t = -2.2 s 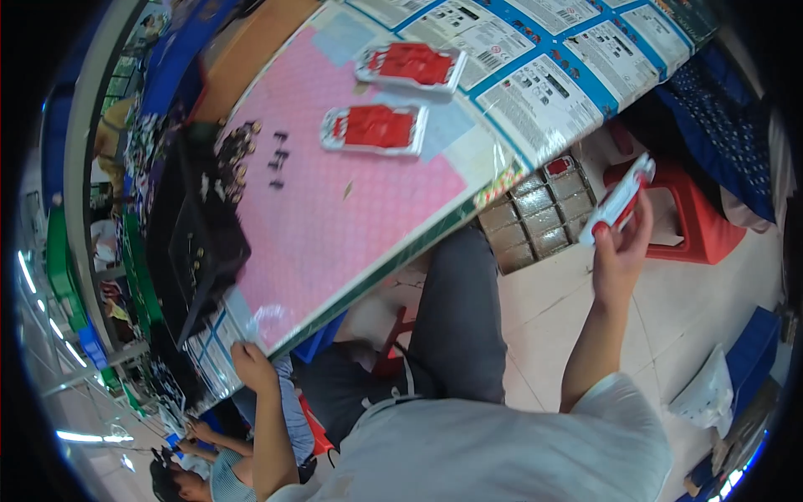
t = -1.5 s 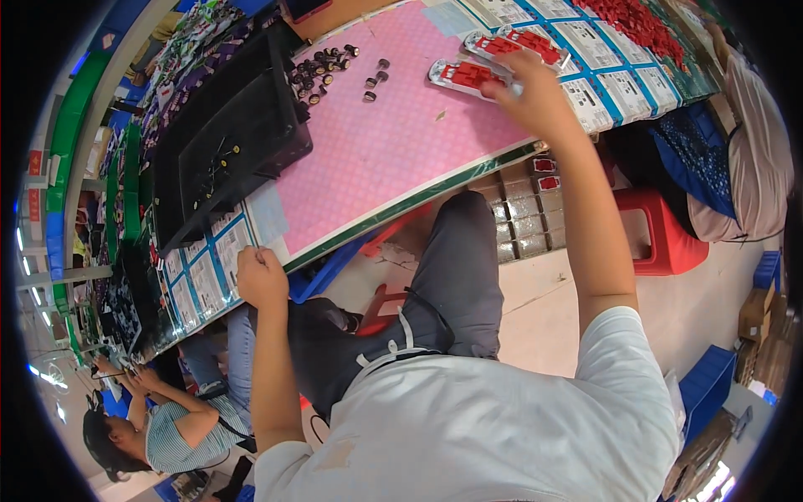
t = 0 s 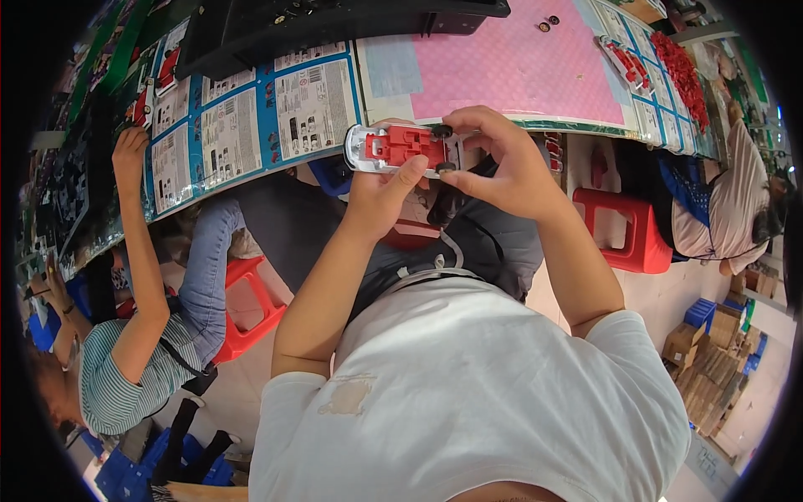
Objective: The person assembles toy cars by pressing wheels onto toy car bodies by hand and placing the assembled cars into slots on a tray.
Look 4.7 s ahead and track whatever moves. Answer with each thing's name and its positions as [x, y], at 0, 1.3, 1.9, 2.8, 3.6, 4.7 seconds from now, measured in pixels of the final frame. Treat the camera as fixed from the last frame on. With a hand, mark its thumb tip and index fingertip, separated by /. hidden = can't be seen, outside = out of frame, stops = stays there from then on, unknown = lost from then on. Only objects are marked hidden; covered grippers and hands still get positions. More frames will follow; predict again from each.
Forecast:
red and white toy car body: [401, 148] [371, 149] [344, 171] [138, 155] [123, 150] [123, 150]
red and white toy car body: [619, 61] [619, 61] [619, 61] [618, 66] [424, 132] [343, 127]
black wheel axle: [443, 148] hidden [379, 174] hidden hidden hidden
black wheel axle: hidden [374, 131] [308, 163] hidden hidden hidden
black wheel axle: [548, 24] [548, 24] [548, 24] [548, 24] [550, 31] [403, 133]
left hand: [422, 157]/[413, 131] [415, 174]/[395, 137] [350, 177]/[343, 152] [129, 146]/[138, 156] [434, 145]/[421, 122] [382, 144]/[379, 124]
right hand: [454, 176]/[449, 122] [390, 158]/[395, 127] [481, 81]/[486, 72] [621, 84]/[631, 73] [536, 36]/[551, 26] outside

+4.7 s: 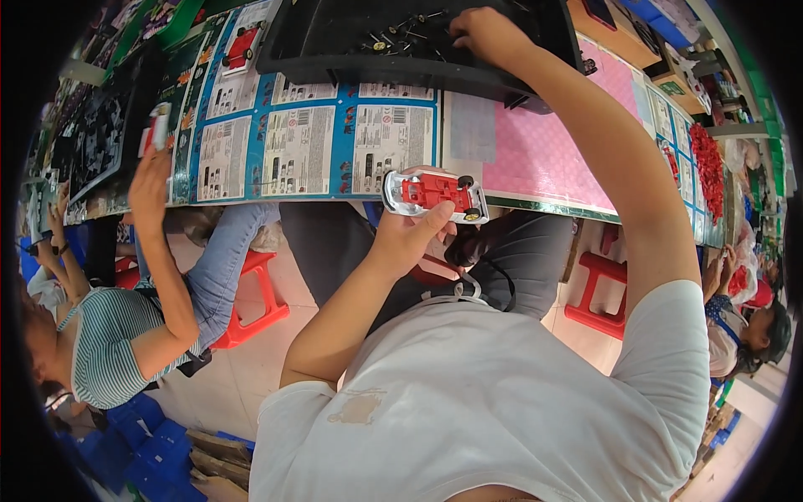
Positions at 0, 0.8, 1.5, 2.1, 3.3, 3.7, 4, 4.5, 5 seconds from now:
red and white toy car body: [434, 195] [431, 220] [443, 230] [219, 102] [253, 55] [253, 55] hidden hidden hidden
red and white toy car body: [670, 162] [670, 162] [670, 162] [670, 162] [446, 196] [420, 215] [436, 191] [444, 192] [421, 194]
black wheel axle: [454, 34] [400, 189] [393, 189] hidden hidden hidden hidden hidden hidden
black wheel axle: hidden hidden hidden hidden hidden [581, 64] [587, 124] [495, 208] [445, 199]
left hand: [451, 207]/[447, 183] [443, 218]/[444, 201] [416, 227]/[417, 194] [199, 95]/[210, 98] [498, 203]/[494, 176] [462, 215]/[457, 196] [479, 203]/[479, 179] [481, 206]/[478, 188] [434, 211]/[432, 190]
right hand: [463, 39]/[458, 26] [501, 184]/[507, 165] [414, 225]/[422, 174] [586, 168]/[589, 168] [595, 129]/[599, 114] [578, 70]/[579, 63] [585, 142]/[587, 137] [495, 239]/[510, 196] [439, 48]/[434, 35]

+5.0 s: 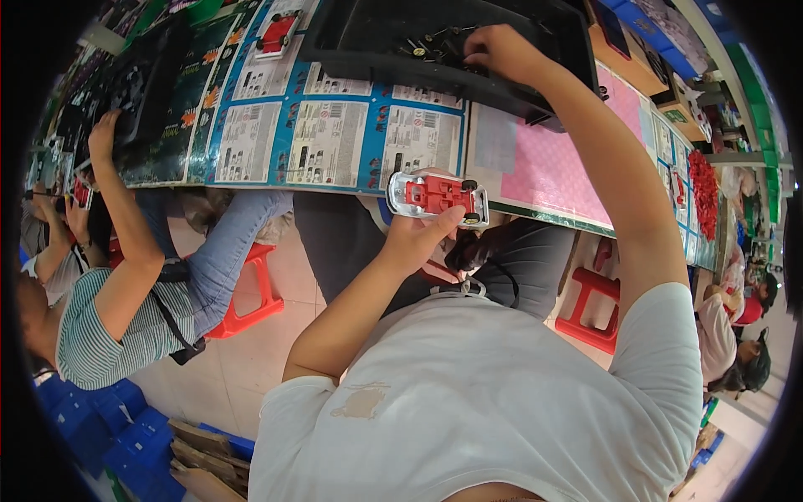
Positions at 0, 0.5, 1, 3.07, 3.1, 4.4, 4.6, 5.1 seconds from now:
red and white toy car body: [437, 197] [458, 206] [468, 211] [335, 190] [324, 184] [218, 67] stops
black wheel axle: [470, 202] [484, 212] [499, 208] hidden hidden hidden hidden hidden
black wheel axle: hidden [469, 60] [481, 181] [310, 175] [296, 166] hidden hidden hidden
black wheel axle: hidden hidden hidden hidden hidden [599, 93] [592, 90] [643, 148]
left hand: [461, 212]/[458, 192] [475, 217]/[470, 192] [489, 223]/[480, 201] [328, 186]/[331, 169] [314, 178]/[315, 164] [254, 162]/[237, 158] [309, 165]/[291, 158] [357, 168]/[338, 151]
right hand: [471, 59]/[468, 47] [477, 68]/[469, 56] [497, 200]/[496, 189] [579, 153]/[581, 153] [577, 153]/[580, 153] [595, 112]/[608, 99] [582, 99]/[593, 83] [667, 169]/[681, 174]

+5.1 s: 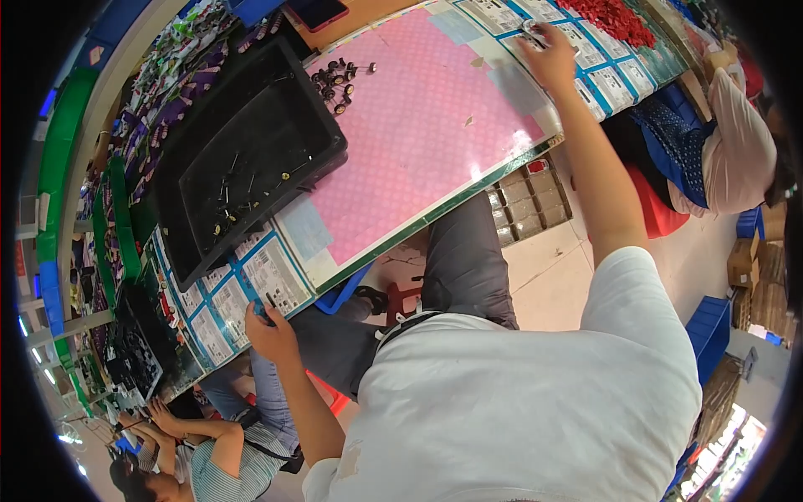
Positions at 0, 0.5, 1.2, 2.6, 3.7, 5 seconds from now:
red and white toy car body: [537, 34] [548, 45] [304, 286] [305, 303] [232, 318] hidden
black wheel axle: [474, 50] [565, 54] [325, 281] hidden [250, 314] hidden
black wheel axle: hidden hidden hidden [287, 311] [216, 313] hidden
left hand: [270, 306]/[255, 303] [277, 296]/[268, 292] [308, 293]/[308, 260] [337, 310]/[337, 295] [226, 322]/[229, 306] [328, 275]/[316, 259]
right hand: [518, 41]/[539, 27] [548, 58]/[563, 53] [287, 162]/[268, 151] [303, 329]/[286, 295] [392, 166]/[401, 166] [475, 242]/[483, 243]

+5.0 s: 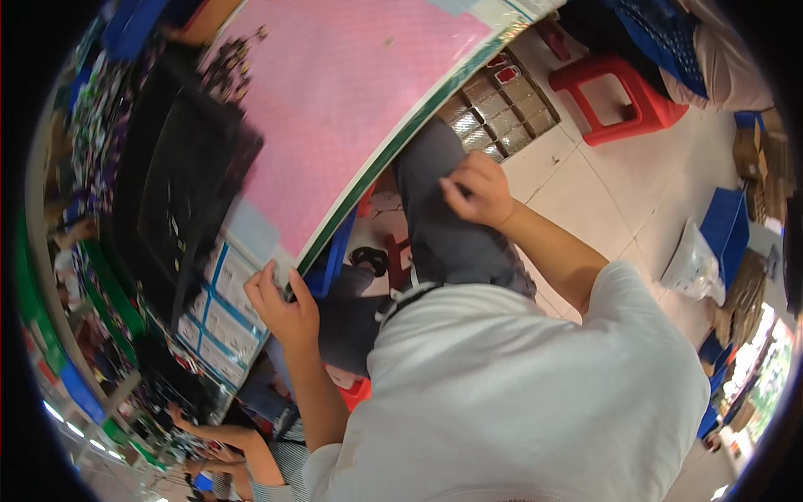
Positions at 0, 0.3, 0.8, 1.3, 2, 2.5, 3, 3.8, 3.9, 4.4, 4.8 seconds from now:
red and white toy car body: [506, 74] [506, 74] [517, 79] [504, 64] [502, 64] [574, 81] outside hidden hidden hidden hidden
red and white toy car body: [497, 59] [497, 59] [497, 59] [497, 59] [499, 59] [561, 67] outside hidden hidden hidden hidden
left hand: [291, 274]/[273, 263] [385, 158]/[378, 129] [392, 115]/[373, 124] [384, 104]/[368, 109] [360, 96]/[345, 99] [394, 129]/[381, 129] [432, 103]/[417, 104] [409, 90]/[387, 91] [400, 69]/[382, 66] [373, 59]/[357, 53] [361, 70]/[344, 59]
right hand: [445, 183]/[455, 182] [505, 131]/[511, 137] [502, 78]/[511, 88] [487, 67]/[501, 78] [495, 69]/[498, 74] [550, 91]/[557, 91] outside [499, 84]/[501, 85] [481, 70]/[487, 73] [481, 52]/[482, 57] [481, 53]/[480, 58]

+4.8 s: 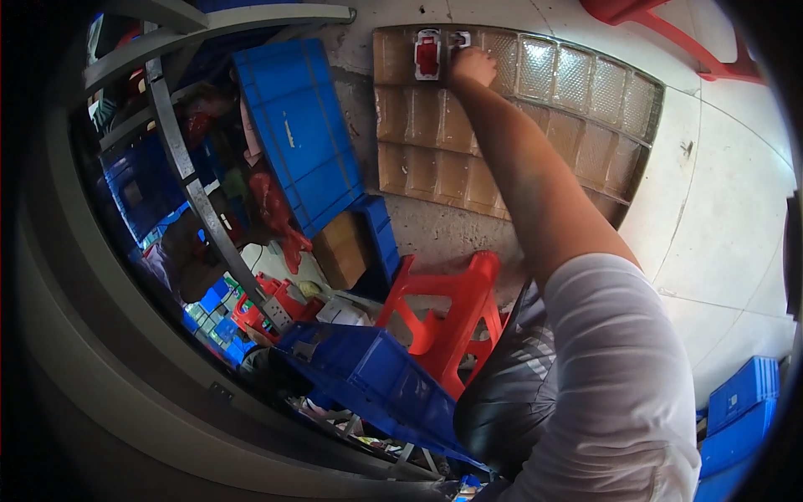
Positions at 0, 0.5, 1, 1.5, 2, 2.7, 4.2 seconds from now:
red and white toy car body: [459, 48] [426, 42] [428, 51] [416, 56] [564, 231] outside outside
red and white toy car body: [427, 55] [409, 53] [416, 60] [402, 70] [544, 269] outside outside
left hand: [361, 458]/[344, 454] [363, 470]/[345, 466] [365, 475]/[344, 469] [368, 473]/[346, 466] outside/[392, 498] outside outside
right hand: [467, 54]/[474, 57] [411, 68]/[422, 69] [419, 65]/[434, 59] [402, 69]/[419, 64] [554, 255]/[546, 238] outside [284, 435]/[279, 427]

